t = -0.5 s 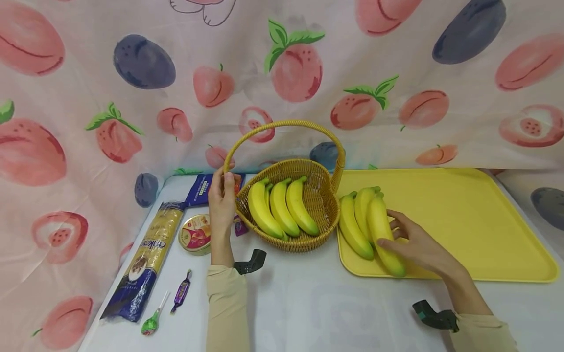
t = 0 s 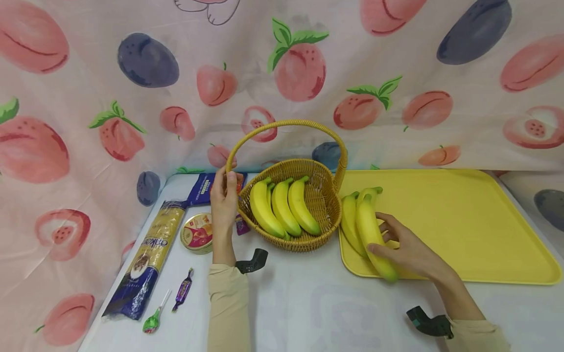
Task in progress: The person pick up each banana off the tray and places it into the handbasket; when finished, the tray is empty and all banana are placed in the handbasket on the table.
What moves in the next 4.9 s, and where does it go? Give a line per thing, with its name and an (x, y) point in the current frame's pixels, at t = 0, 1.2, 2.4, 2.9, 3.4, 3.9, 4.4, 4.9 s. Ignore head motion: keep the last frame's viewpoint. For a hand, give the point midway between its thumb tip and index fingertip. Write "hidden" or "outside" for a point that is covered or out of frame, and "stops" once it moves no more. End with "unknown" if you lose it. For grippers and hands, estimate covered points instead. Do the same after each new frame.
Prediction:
yellow banana: (370, 237) (331, 219) (294, 196) (287, 204) (281, 210) stops
right hand: (371, 230) (329, 209) (292, 180) (283, 193) (278, 194) (294, 200) (331, 194) (374, 199)

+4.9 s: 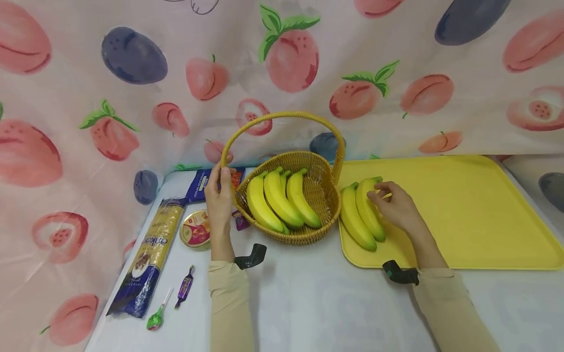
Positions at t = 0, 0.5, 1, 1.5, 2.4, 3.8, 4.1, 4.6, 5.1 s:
yellow banana: (367, 210) (367, 210) (367, 208) (373, 205) (358, 212) (333, 198) (326, 194) (314, 189) (302, 187)
right hand: (373, 191) (367, 200) (367, 200) (372, 200) (358, 215) (338, 201) (329, 191) (314, 177) (303, 174)

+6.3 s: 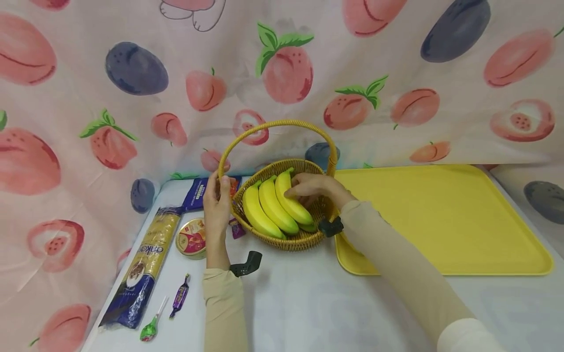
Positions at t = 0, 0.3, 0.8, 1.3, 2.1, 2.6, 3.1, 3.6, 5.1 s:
yellow banana: (350, 233) (350, 233) (350, 233) (350, 233) (350, 233) (347, 228) (351, 232) (351, 235) (310, 198)
right hand: (289, 194) (293, 185) (306, 190) (330, 201) (344, 218) (347, 218) (353, 220) (354, 225) (312, 186)

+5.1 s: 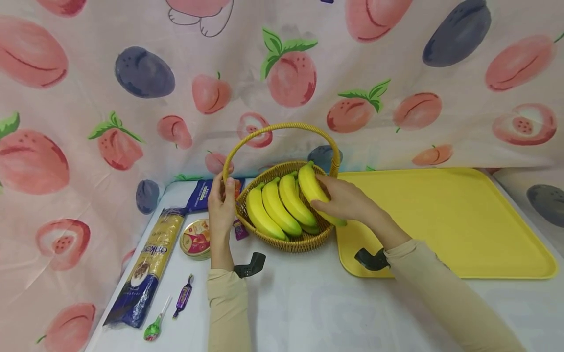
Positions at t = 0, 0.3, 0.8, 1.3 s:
right hand: (315, 188) (307, 183) (302, 191) (302, 188)

